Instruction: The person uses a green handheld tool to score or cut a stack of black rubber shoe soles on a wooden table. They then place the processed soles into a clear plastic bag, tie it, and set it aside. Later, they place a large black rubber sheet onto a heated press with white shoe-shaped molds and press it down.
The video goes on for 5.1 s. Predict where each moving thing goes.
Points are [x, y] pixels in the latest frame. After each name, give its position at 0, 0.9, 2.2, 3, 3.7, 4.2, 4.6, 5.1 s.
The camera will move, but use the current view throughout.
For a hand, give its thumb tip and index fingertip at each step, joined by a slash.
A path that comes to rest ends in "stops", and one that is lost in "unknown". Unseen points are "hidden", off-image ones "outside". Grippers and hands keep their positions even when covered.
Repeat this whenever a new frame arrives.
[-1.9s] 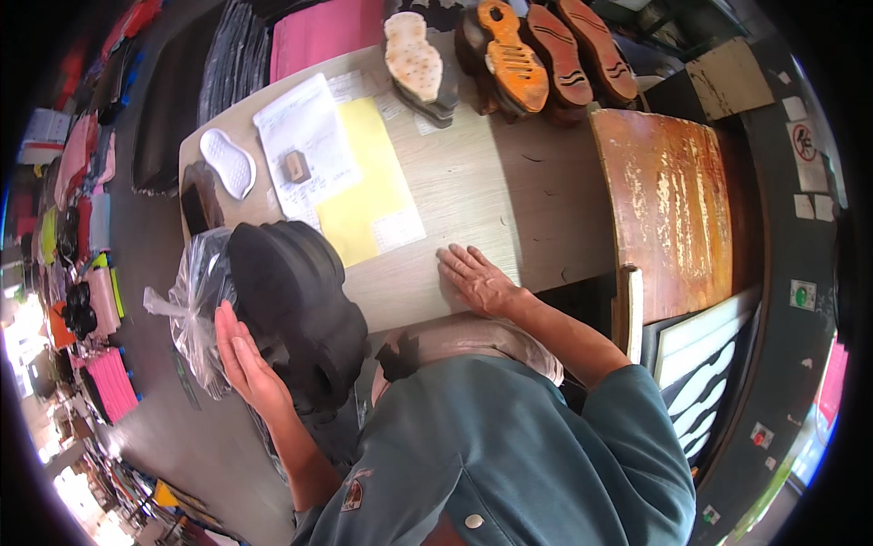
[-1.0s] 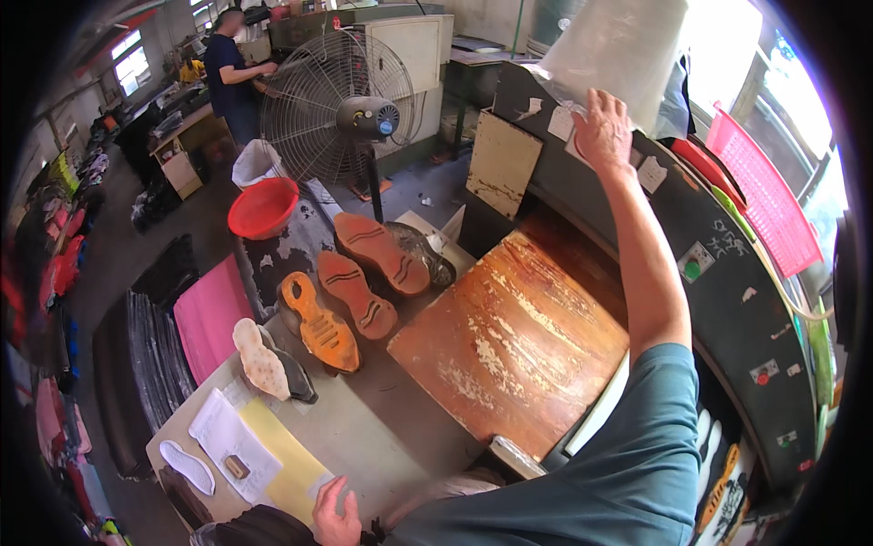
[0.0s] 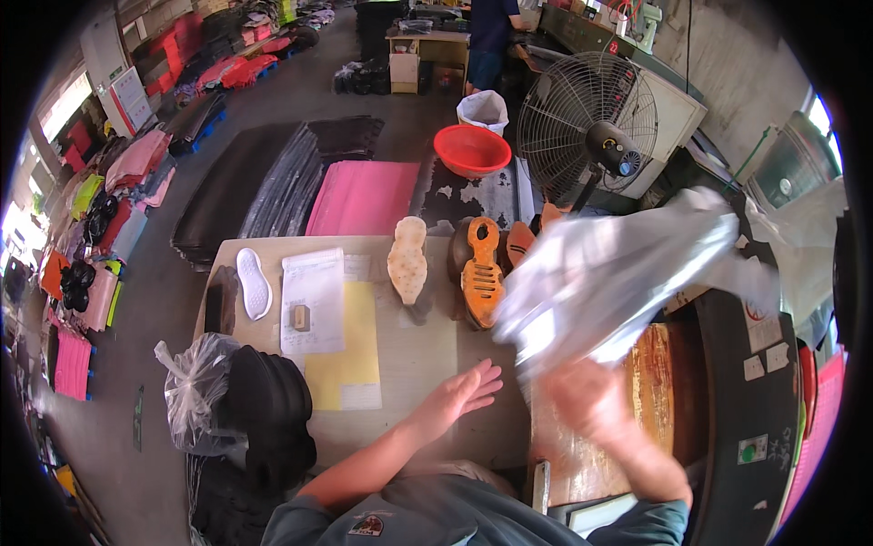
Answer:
clear plastic bag: [617, 277] [355, 444] [337, 431] [324, 400] [326, 427] [327, 426] [304, 445] [281, 459]
left hand: [473, 370]/[489, 365] [300, 453]/[308, 451] [288, 399]/[301, 401] [348, 431]/[309, 379] [301, 443]/[298, 419] [299, 484]/[317, 445] [258, 442]/[258, 422] [242, 453]/[250, 430]
right hand: [558, 387]/[551, 383] [430, 374]/[401, 385] [419, 421]/[426, 416] [399, 370]/[382, 364] [419, 403]/[413, 389] [443, 401]/[443, 381] [411, 477]/[405, 441] [395, 466]/[380, 434]

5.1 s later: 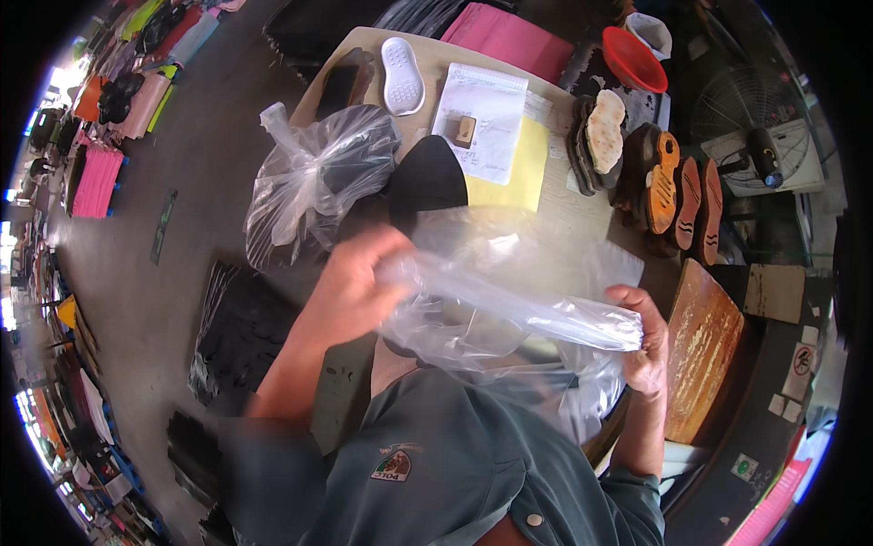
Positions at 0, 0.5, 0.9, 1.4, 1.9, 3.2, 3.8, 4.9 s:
clear plastic bag: [511, 314] [452, 312] [415, 273] [424, 254] [454, 242] [428, 265] [448, 255] [461, 267]
left hand: [392, 289]/[419, 256] [381, 251]/[403, 222] [383, 139]/[399, 114] [474, 102]/[476, 90] [471, 137]/[467, 123] [362, 310]/[383, 298] [374, 284]/[381, 279] [400, 213]/[399, 204]
right hand: [616, 346]/[605, 304] [564, 348]/[563, 336] [452, 394]/[461, 348] [441, 289]/[429, 284] [482, 260]/[478, 249] [443, 380]/[441, 365] [450, 315]/[460, 300] [480, 204]/[476, 199]

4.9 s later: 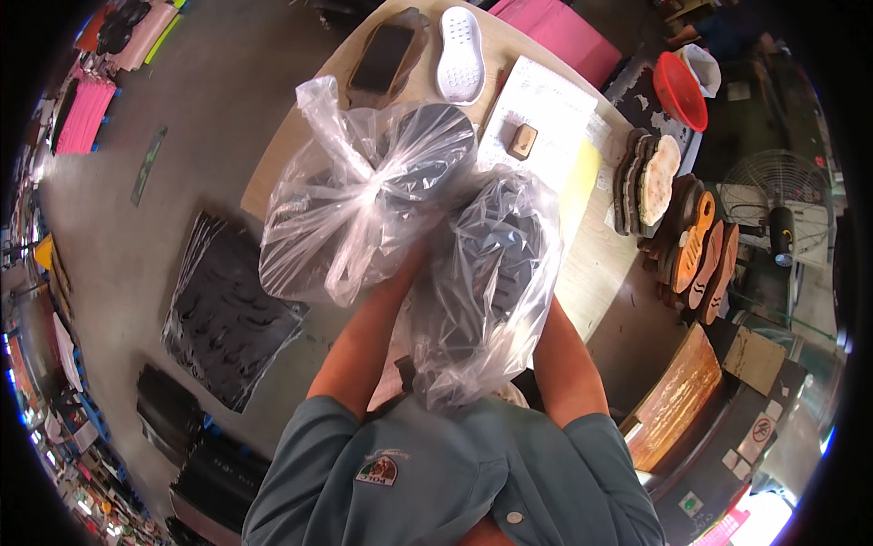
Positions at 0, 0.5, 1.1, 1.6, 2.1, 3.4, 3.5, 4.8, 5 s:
clear plastic bag: [484, 284] [495, 280] [489, 290] [498, 274] [503, 272] [493, 276] [491, 277] [501, 329] [506, 335]
stack of black rubber soles: [491, 270] [491, 270] [491, 270] [491, 270] [491, 270] [496, 262] [497, 261] [507, 313] [514, 320]
left hand: [431, 215]/[429, 201] [443, 202]/[440, 188] [431, 217]/[428, 198] [425, 239]/[423, 218] [414, 281]/[416, 248] [445, 236]/[443, 223] [444, 230]/[438, 219] [459, 237]/[468, 254] [471, 252]/[479, 263]
right hand: [516, 220]/[512, 212] [538, 220]/[531, 208] [520, 211]/[519, 201] [545, 220]/[547, 207] [456, 345]/[458, 320] [530, 273]/[500, 274] [526, 273]/[498, 274] [524, 296]/[499, 304] [526, 319]/[500, 327]

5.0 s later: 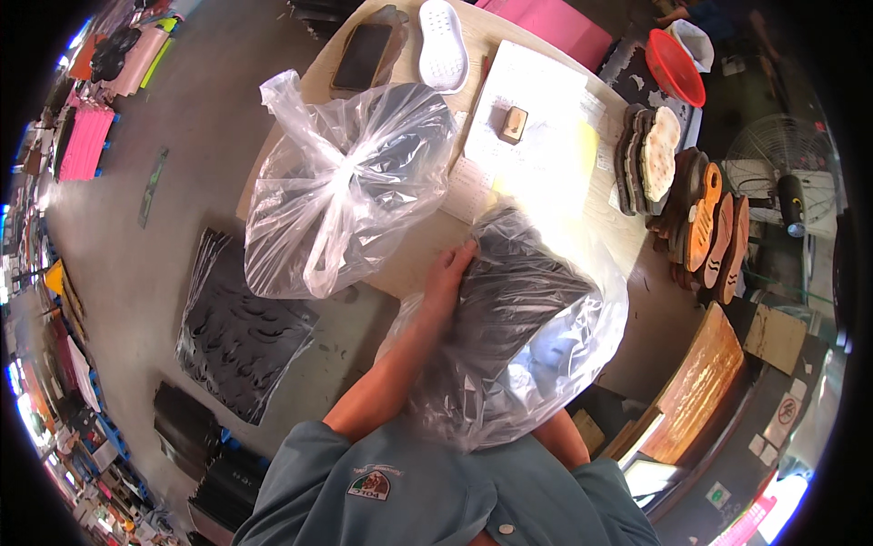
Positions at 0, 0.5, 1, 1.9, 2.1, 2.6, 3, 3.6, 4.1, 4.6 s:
clear plastic bag: [511, 328] [608, 322] [524, 297] [538, 283] [538, 279] [546, 294] [555, 301] [516, 353] [521, 319] [510, 361]
stack of black rubber soles: [518, 311] [601, 330] [552, 280] [558, 284] [554, 283] [548, 287] [537, 272] [464, 284] stops
left hand: [466, 242]/[477, 254] [548, 180]/[559, 198] [559, 303]/[531, 304] [545, 265]/[561, 210] [554, 265]/[570, 214] [550, 267]/[550, 216] [517, 344]/[475, 290] [458, 427]/[475, 426] [561, 360]/[542, 349] [624, 340]/[601, 338]
right hand: [532, 310]/[507, 320] [668, 219]/[616, 220] [586, 283]/[577, 305] [573, 155]/[562, 135] [597, 145]/[597, 138] [632, 250]/[642, 218] [639, 219]/[651, 211] [544, 264]/[542, 244] [570, 340]/[568, 330] [640, 292]/[657, 263]

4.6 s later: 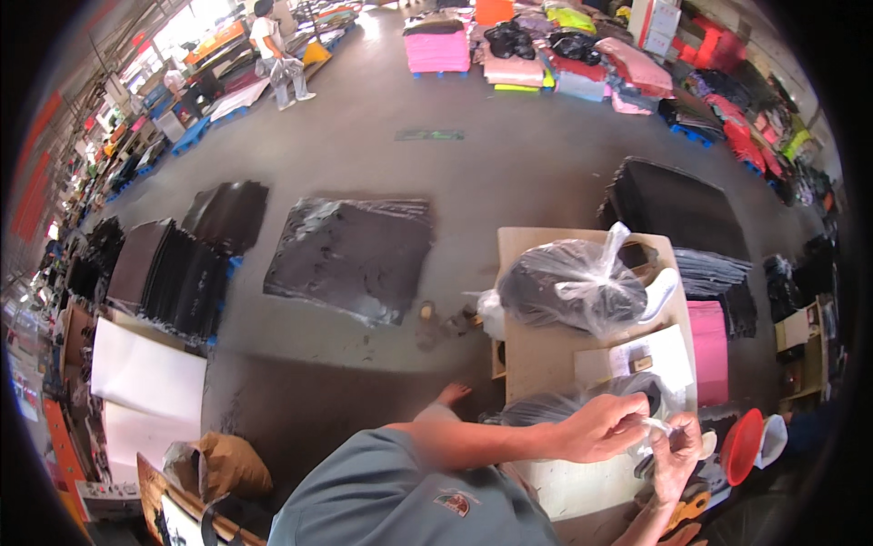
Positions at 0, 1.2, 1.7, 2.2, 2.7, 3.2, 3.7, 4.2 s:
clear plastic bag: [573, 414] [583, 371] [559, 361] [559, 371] [561, 374] [562, 371] [571, 370] [569, 382]
left hand: [643, 428]/[632, 423] [634, 406]/[635, 394] [631, 422]/[642, 393] [636, 423]/[629, 418] [621, 404]/[632, 407] [594, 401]/[601, 400] [609, 404]/[620, 402] [568, 391]/[571, 398]
right hand: [653, 433]/[667, 432] [648, 400]/[654, 393] [632, 403]/[631, 388] [644, 412]/[665, 368] [634, 427]/[636, 417] [616, 397]/[604, 406] [638, 363]/[611, 379] [644, 370]/[641, 383]

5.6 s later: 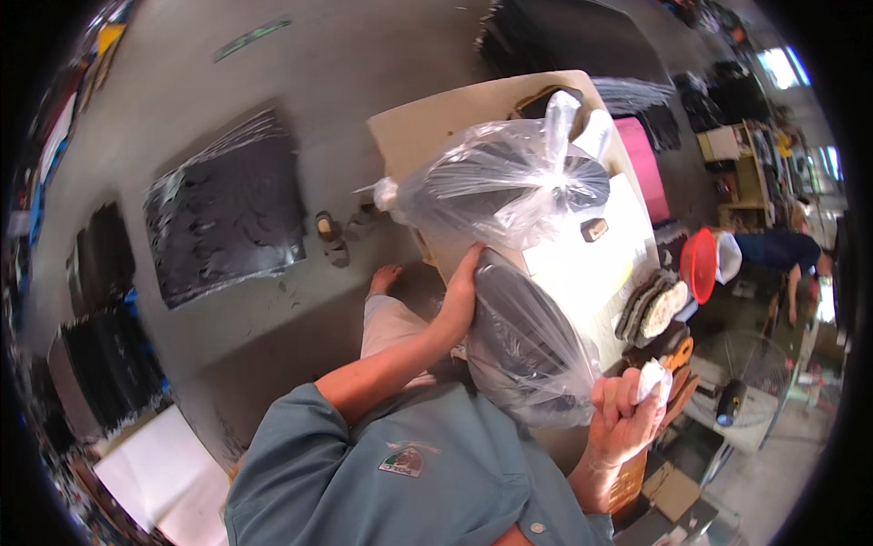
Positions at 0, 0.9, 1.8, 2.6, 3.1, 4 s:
clear plastic bag: [532, 341] [558, 307] [543, 256] [552, 261] [534, 287] [532, 302]
stack of black rubber soles: [527, 334] [557, 302] [546, 255] [551, 261] [524, 290] [524, 303]
knotted clear bag of black soles: [502, 182] [502, 182] [502, 182] [520, 183] [508, 205] [502, 211]
left hand: [469, 251]/[486, 250] [497, 261]/[487, 258] [545, 225]/[580, 157] [581, 170]/[588, 188] [578, 262]/[577, 252] [593, 284]/[597, 285]
right hand: [663, 384]/[640, 395] [688, 386]/[662, 396] [591, 284]/[585, 296] [619, 298]/[599, 319] [597, 265]/[584, 281] [592, 297]/[602, 264]

